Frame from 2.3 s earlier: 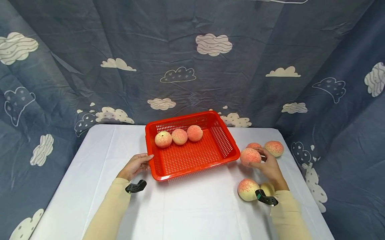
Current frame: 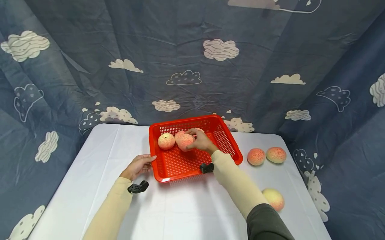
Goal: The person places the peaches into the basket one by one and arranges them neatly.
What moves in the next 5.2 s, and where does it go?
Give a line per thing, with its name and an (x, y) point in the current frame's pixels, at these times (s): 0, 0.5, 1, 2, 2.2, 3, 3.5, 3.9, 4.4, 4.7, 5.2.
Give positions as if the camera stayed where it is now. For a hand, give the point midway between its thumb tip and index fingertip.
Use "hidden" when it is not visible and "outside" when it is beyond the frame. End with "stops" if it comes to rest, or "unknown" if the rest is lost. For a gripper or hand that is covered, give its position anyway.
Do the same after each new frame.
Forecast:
pink speckled peach: (186, 142) (178, 148) (171, 153) stops
right hand: (191, 141) (182, 146) (175, 152) (176, 152) (178, 151) (206, 148) (239, 148) (260, 159) (277, 176) (277, 185) (275, 194)

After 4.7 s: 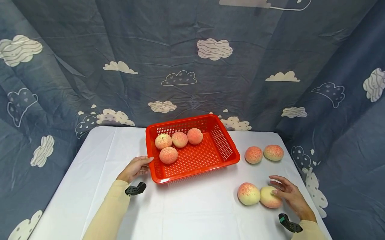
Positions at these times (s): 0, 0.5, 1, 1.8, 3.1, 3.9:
pale yellow peach: (271, 197) (271, 197) (272, 194) (269, 182) (249, 156) (227, 144)
right hand: (274, 183) (273, 192) (274, 188) (273, 175) (254, 151) (233, 141)

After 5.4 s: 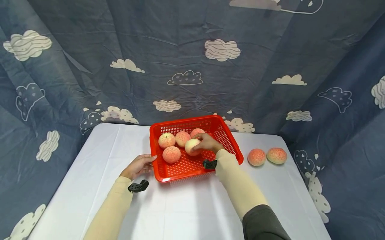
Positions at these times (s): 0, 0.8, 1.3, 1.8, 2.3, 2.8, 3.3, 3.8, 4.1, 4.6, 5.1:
pale yellow peach: (193, 147) (189, 152) (191, 157) (194, 154) stops
yellow peach with red blush: (251, 196) (251, 196) (251, 196) (251, 196) (251, 196) (251, 196) (251, 196) (251, 196) (251, 197) (251, 195) (253, 179)
right hand: (196, 145) (191, 151) (193, 148) (196, 147) (208, 143) (228, 147) (243, 158) (254, 175) (254, 188) (252, 189) (258, 174)

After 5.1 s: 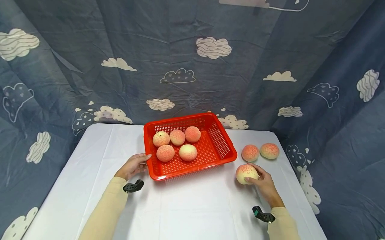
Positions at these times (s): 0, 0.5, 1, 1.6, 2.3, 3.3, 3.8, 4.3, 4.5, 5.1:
yellow peach with red blush: (247, 175) (251, 164) (248, 155) (238, 148) (220, 141) (203, 142) (202, 143) (201, 145) stops
right hand: (251, 169) (258, 159) (253, 149) (243, 142) (225, 136) (206, 138) (207, 139) (206, 142) (205, 143) (207, 135)

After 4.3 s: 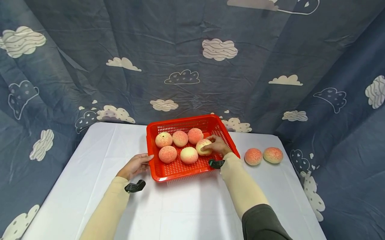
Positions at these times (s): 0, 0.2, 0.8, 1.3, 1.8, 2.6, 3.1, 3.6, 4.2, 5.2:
pink speckled peach: (253, 157) (253, 157) (253, 157) (253, 157) (253, 157) (253, 157) (254, 157) (254, 157) (255, 155) (251, 146)
right hand: (209, 144) (207, 145) (210, 137) (225, 132) (247, 134) (258, 145) (257, 153) (257, 154) (259, 152) (256, 143)

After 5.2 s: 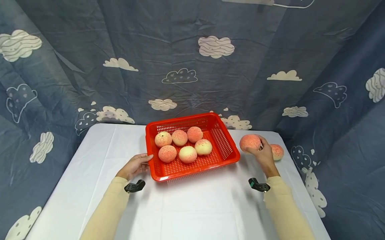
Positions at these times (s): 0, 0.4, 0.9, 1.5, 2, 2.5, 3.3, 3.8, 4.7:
pink speckled peach: (250, 144) (242, 143) (224, 146) (204, 150) (189, 155) (178, 161) (177, 164) stops
right hand: (255, 140) (247, 139) (228, 143) (208, 147) (194, 152) (182, 159) (182, 161) (184, 157) (206, 144)

